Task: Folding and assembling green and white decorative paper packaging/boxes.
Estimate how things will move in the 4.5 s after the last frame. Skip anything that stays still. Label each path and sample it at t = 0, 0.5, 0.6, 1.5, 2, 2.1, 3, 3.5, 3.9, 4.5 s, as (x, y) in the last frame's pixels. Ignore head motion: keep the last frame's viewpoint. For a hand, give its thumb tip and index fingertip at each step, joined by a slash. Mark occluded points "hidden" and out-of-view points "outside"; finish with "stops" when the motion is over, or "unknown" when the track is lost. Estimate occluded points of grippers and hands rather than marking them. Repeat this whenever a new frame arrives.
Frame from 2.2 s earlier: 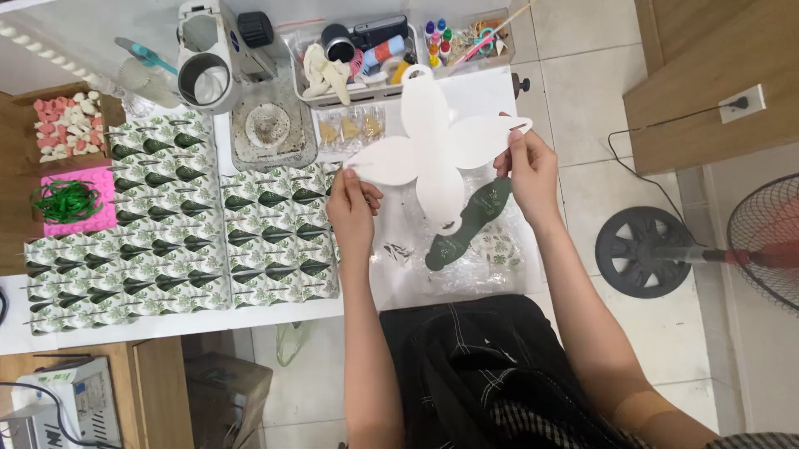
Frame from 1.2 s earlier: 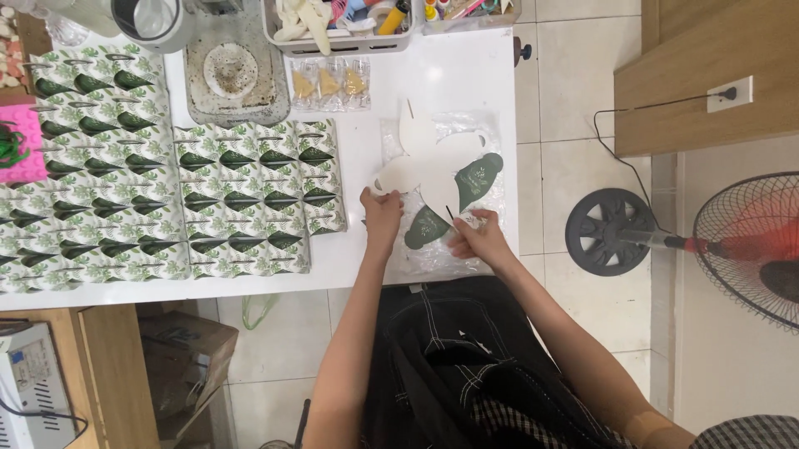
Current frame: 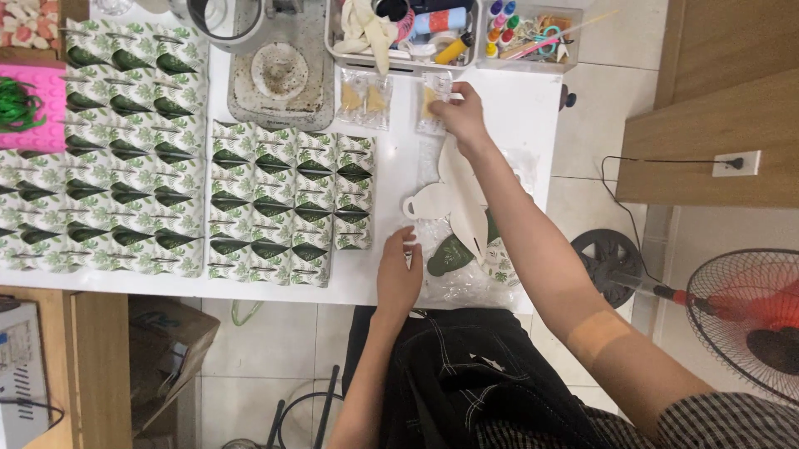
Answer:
leaf-print paper favor box: (457, 200) (457, 200) (457, 200) (453, 184) (453, 189) (452, 189) (464, 192) (468, 196) (478, 199) (481, 207)
clear packet with yellow piece: (432, 102) (599, 239) (574, 227) (466, 189) (466, 193) (465, 192) (488, 198) hidden hidden hidden
left hand: (417, 247)/(411, 228) (431, 208)/(415, 187) (431, 207)/(419, 188) (450, 189)/(386, 193) (448, 195)/(388, 183) (450, 194)/(387, 184) (467, 218)/(460, 168) (473, 216)/(476, 167) (480, 211)/(481, 174) (484, 213)/(480, 207)
right hand: (433, 106)/(443, 88) (583, 234)/(587, 219) (554, 220)/(559, 209) (459, 191)/(504, 180) (468, 194)/(492, 186) (460, 198)/(481, 199) (476, 215)/(485, 182) (479, 217)/(480, 195) (494, 204)/(492, 193) (495, 214)/(495, 207)

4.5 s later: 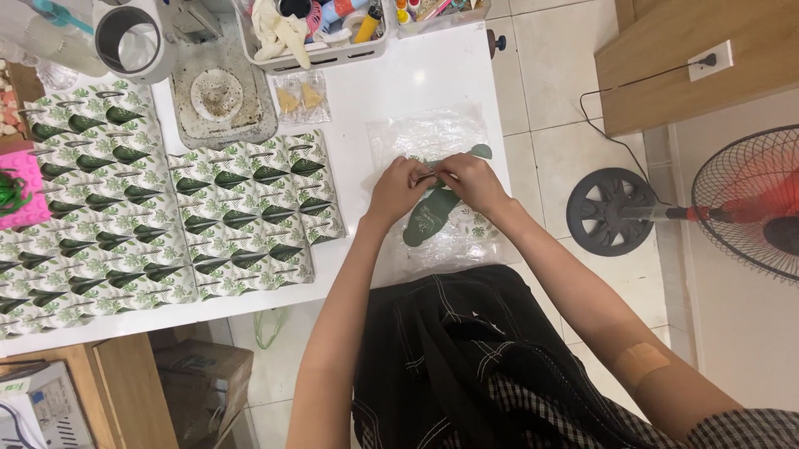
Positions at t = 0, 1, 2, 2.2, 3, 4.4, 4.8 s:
left hand: (430, 177)/(426, 173) (423, 178)/(413, 168) (422, 181)/(427, 155) (421, 182)/(434, 152) (425, 184)/(425, 168) (432, 177)/(431, 171) (437, 180)/(438, 170)

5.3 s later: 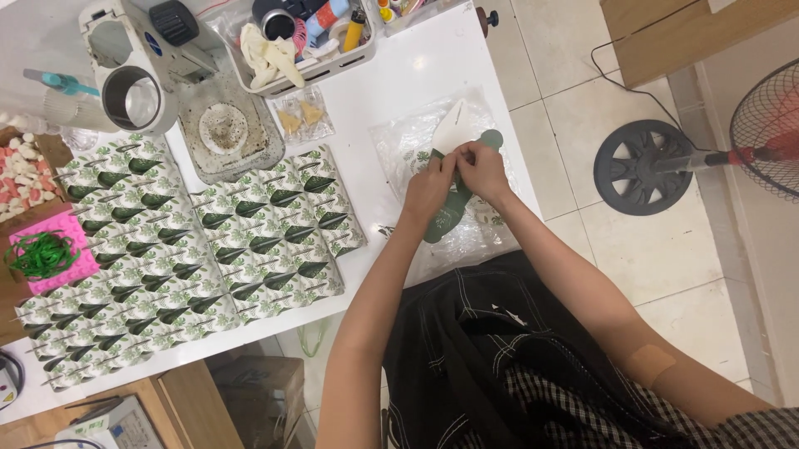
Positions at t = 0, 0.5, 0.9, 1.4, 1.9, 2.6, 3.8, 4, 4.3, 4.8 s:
leaf-print paper favor box: (446, 156) (446, 156) (444, 156) (445, 156) (442, 158) (423, 161) (421, 169) stops
left hand: (450, 170)/(447, 161) (454, 164)/(444, 164) (452, 166)/(448, 161) (452, 171)/(452, 159) (448, 180)/(429, 179) (415, 202)/(403, 197) (423, 179)/(415, 160) (425, 180)/(419, 163) stops
right hand: (457, 154)/(455, 154) (456, 151)/(458, 152) (455, 156)/(455, 153) (458, 152)/(458, 152) (467, 150)/(454, 139) (439, 153)/(434, 147) (432, 171)/(431, 164) (435, 171)/(435, 164) stops

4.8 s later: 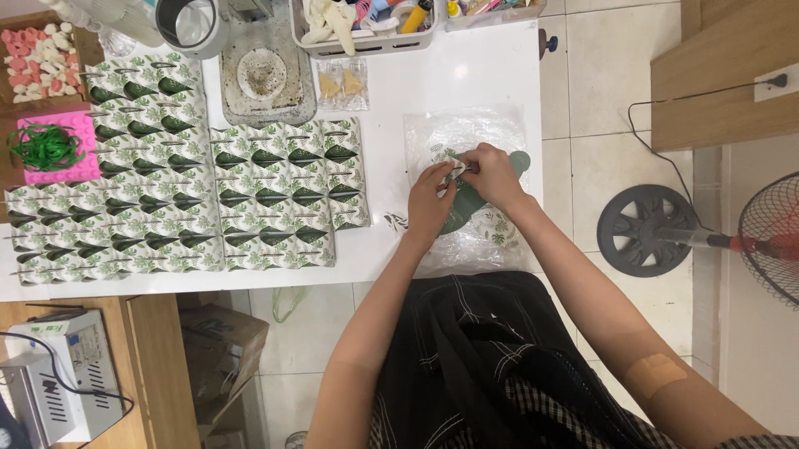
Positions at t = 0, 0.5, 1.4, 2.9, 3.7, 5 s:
leaf-print paper favor box: (453, 168) (456, 165) (464, 167) (462, 169) (465, 169) (345, 252)
left hand: (454, 181)/(454, 161) (457, 173)/(457, 167) (452, 179)/(464, 169) (460, 175)/(465, 169) (457, 171)/(452, 165) (351, 279)/(348, 270)
right hand: (464, 176)/(461, 163) (468, 177)/(471, 161) (480, 164)/(484, 167) (477, 164)/(483, 176) (478, 165)/(474, 154) (344, 263)/(348, 259)

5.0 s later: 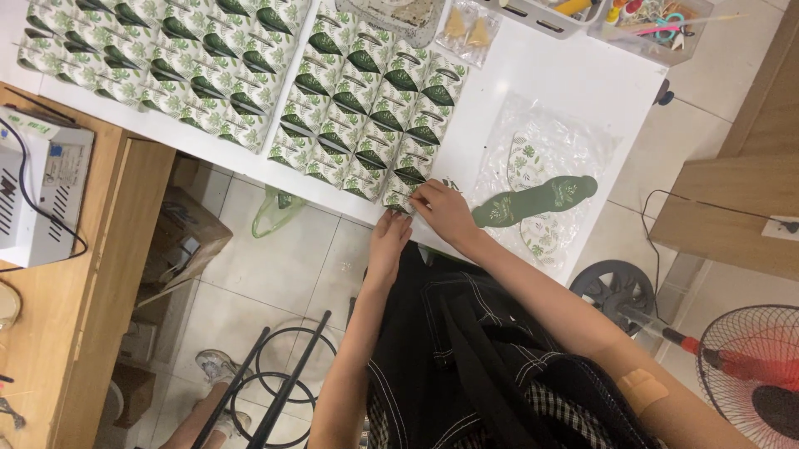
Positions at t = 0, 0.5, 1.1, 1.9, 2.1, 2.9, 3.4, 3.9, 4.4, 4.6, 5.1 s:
leaf-print paper favor box: (534, 201) (539, 203) (540, 202) (577, 201) (583, 203) (693, 215) (634, 249) (584, 317) (618, 219) (619, 202) (564, 217)
left hand: (399, 218)/(392, 209) (473, 234)/(465, 213) (516, 231)/(534, 181) (572, 204)/(550, 173) (564, 200)/(567, 199) (553, 172)/(551, 176) (660, 31)/(663, 39) (681, 21)/(666, 38) (779, 85)/(781, 69) (747, 142)/(755, 125) (642, 158)/(646, 149)
right hand: (413, 199)/(418, 197) (589, 183)/(600, 174) (606, 197)/(623, 192) (656, 199)/(646, 191) (659, 199)/(646, 192) (747, 242)/(739, 235) (698, 275)/(692, 264) (647, 348)/(639, 337) (723, 226)/(698, 217) (728, 183)/(722, 174) (643, 199)/(637, 195)

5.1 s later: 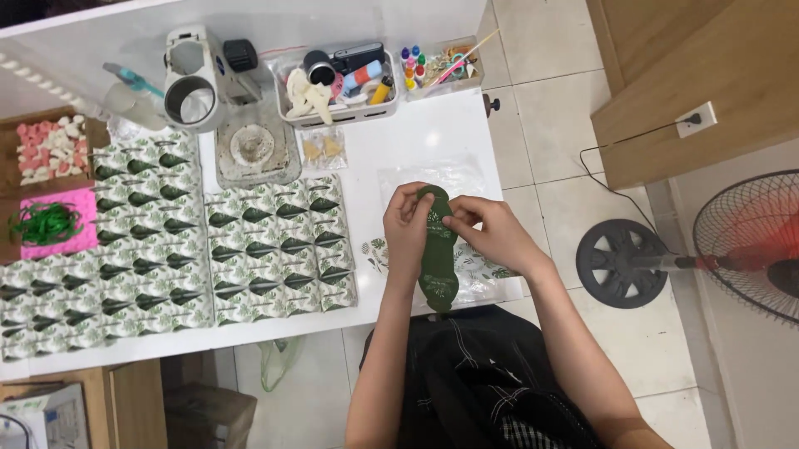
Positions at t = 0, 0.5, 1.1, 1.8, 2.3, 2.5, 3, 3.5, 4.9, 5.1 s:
leaf-print paper favor box: (438, 254) (397, 286) (375, 303) (308, 306) (309, 270) (313, 260) (330, 270) (322, 289) (277, 348) (282, 352)
left hand: (429, 195)/(429, 188) (382, 225)/(370, 218) (351, 259)/(348, 248) (241, 276)/(236, 272) (237, 303)/(219, 306) (250, 297)/(235, 299) (269, 252)/(242, 241) (268, 255)/(254, 250) (245, 315)/(245, 296) (226, 312)/(242, 297)
right hand: (445, 223)/(445, 220) (398, 238)/(384, 224) (356, 245)/(357, 247) (388, 264)/(391, 263) (383, 215)/(375, 227) (362, 209)/(356, 199) (362, 213)/(359, 203) (367, 231)/(365, 222) (245, 311)/(243, 303) (257, 288)/(255, 282)

